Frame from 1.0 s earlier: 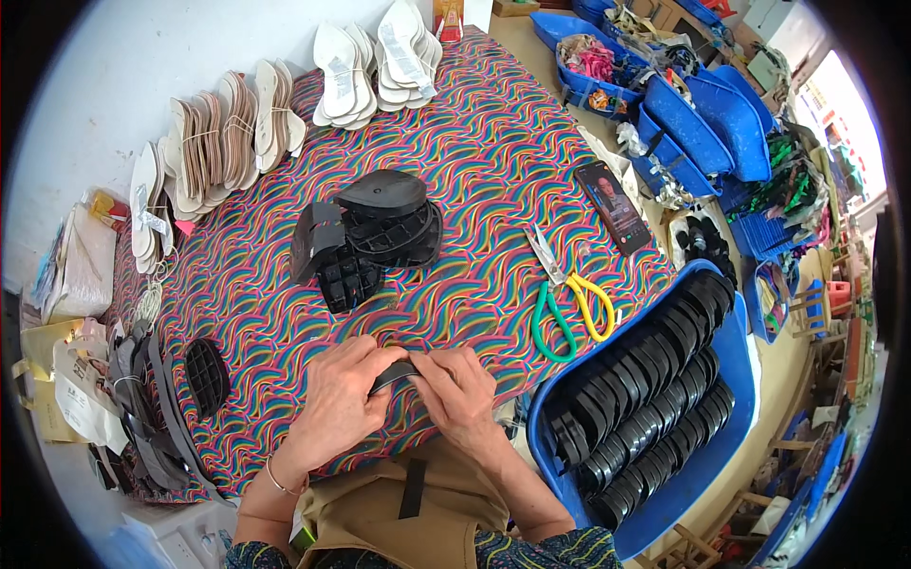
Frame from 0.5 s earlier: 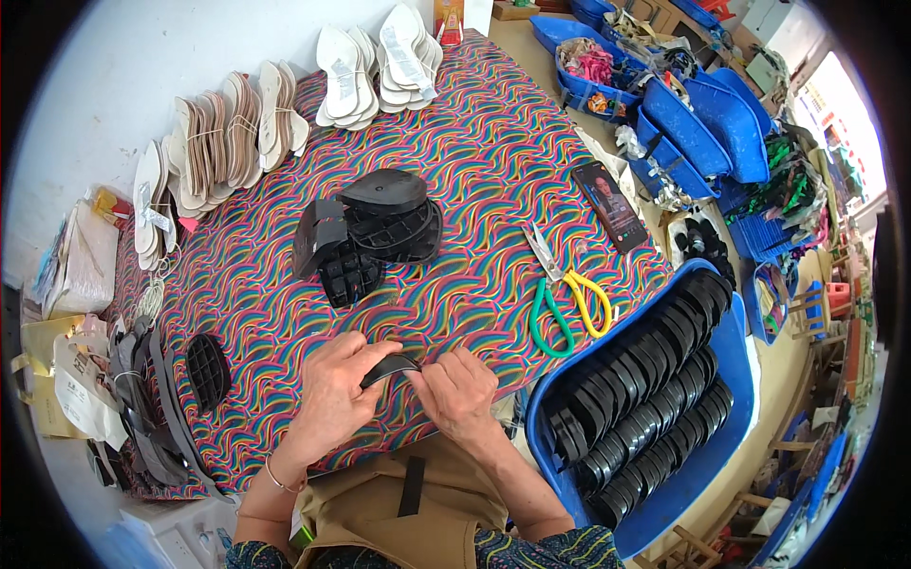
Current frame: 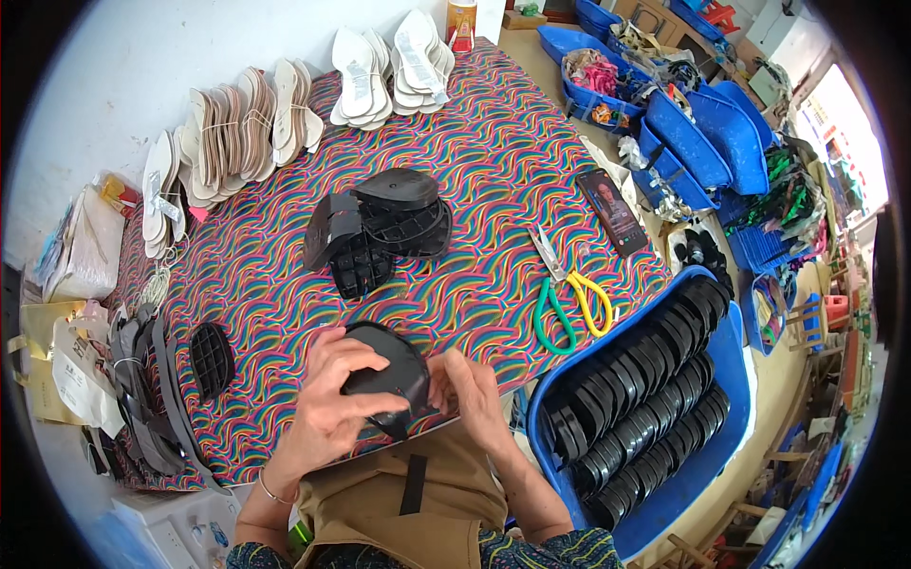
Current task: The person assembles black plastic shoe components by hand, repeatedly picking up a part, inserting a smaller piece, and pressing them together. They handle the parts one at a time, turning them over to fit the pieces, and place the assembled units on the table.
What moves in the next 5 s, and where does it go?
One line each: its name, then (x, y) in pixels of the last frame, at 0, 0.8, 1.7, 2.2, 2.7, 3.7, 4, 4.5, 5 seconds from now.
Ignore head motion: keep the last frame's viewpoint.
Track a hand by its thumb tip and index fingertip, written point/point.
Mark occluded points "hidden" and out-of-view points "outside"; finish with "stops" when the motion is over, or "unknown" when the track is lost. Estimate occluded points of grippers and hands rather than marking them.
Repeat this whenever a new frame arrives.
black plastic shoe heel: (384, 374) (421, 351) (406, 373) (403, 392) (402, 400) (395, 382) (365, 380) (350, 359) (246, 356)
left hand: (371, 410)/(402, 402) (368, 349)/(392, 345) (376, 347)/(385, 331) (377, 364)/(393, 365) (380, 373)/(395, 374) (362, 359)/(391, 326) (326, 350)/(364, 321) (298, 318)/(335, 302) (212, 313)/(237, 295)
right hand: (454, 351)/(426, 383) (478, 346)/(455, 332) (453, 350)/(435, 355) (434, 356)/(423, 362) (424, 360)/(414, 369) (456, 320)/(410, 340) (417, 361)/(397, 352) (366, 402)/(386, 330) (415, 342)/(405, 326)

